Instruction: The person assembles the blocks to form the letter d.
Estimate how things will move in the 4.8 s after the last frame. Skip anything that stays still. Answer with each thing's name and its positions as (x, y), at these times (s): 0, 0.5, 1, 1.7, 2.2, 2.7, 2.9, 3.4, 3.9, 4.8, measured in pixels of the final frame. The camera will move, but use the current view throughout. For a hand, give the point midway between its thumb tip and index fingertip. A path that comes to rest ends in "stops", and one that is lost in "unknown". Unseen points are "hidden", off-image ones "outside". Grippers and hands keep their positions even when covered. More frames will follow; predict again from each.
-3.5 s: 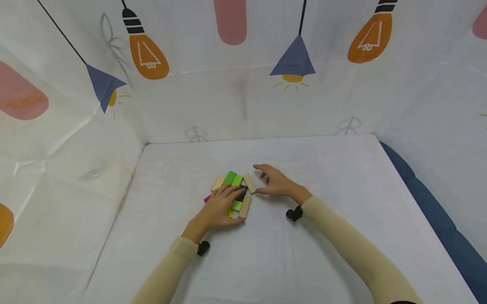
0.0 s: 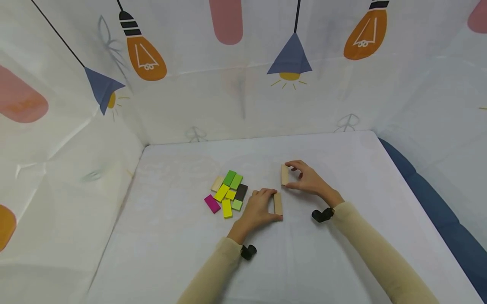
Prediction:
left hand: (282, 206) (288, 204) (286, 204) (286, 204) (287, 204) (286, 203) (284, 201) (275, 194) (258, 185) (235, 177)
right hand: (287, 176) (287, 179) (285, 182) (285, 182) (286, 185) (287, 186) (287, 188) (285, 192) stops

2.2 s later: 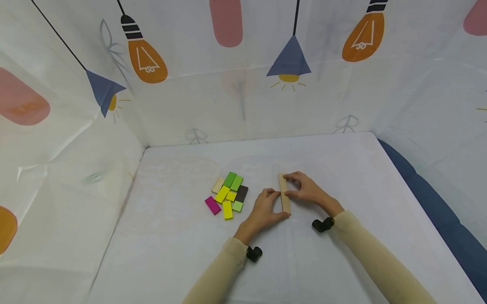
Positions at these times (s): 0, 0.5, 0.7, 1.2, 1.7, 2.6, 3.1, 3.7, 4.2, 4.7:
left hand: (287, 205) (286, 204) (284, 202) (275, 195) (259, 186) (235, 179) stops

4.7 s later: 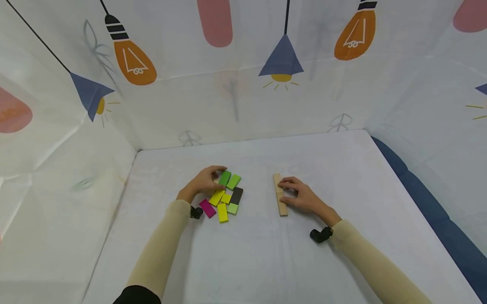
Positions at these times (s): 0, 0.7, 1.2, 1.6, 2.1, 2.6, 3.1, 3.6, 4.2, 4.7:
darker green block: (224, 178) (224, 176) (235, 167) (248, 167) (259, 164) (268, 162) (273, 163) (275, 163) stops
left hand: (226, 180) (225, 177) (236, 168) (250, 167) (262, 164) (270, 162) (276, 163) stops

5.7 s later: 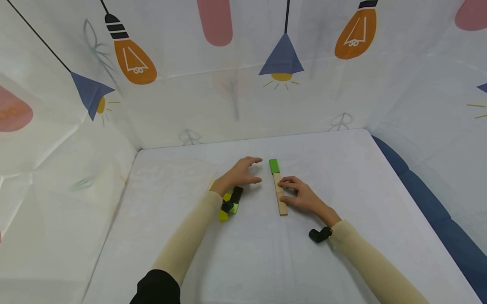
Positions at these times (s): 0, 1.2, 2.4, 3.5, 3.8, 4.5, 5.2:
lime green block: hidden (235, 180) (243, 169) (270, 153) stops
left hand: (263, 170) (236, 182) (246, 169) (271, 153) stops

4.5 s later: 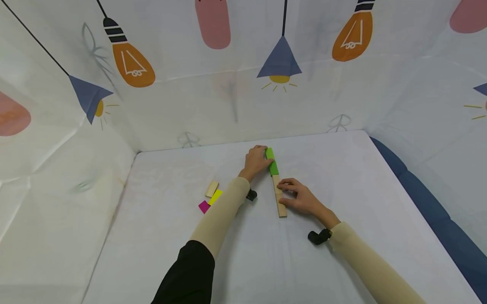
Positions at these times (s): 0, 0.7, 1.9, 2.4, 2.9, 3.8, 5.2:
short pale wooden block: (212, 188) (212, 188) hidden hidden hidden (204, 186) (225, 177)
left hand: (271, 154) (271, 155) (264, 163) (242, 180) (222, 182) (202, 185) (225, 178)

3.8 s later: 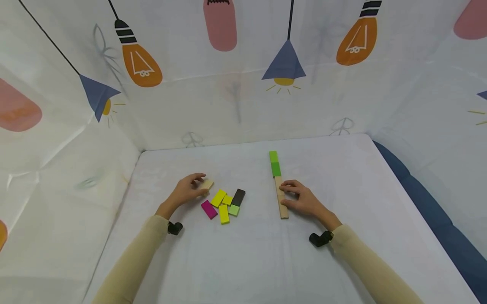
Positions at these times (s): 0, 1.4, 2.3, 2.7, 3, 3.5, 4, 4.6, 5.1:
short pale wooden block: (207, 186) (228, 177) (263, 177) stops
left hand: (206, 184) (229, 178) (264, 178) (268, 180) (268, 179) (270, 179) (263, 180) (247, 189) (246, 184)

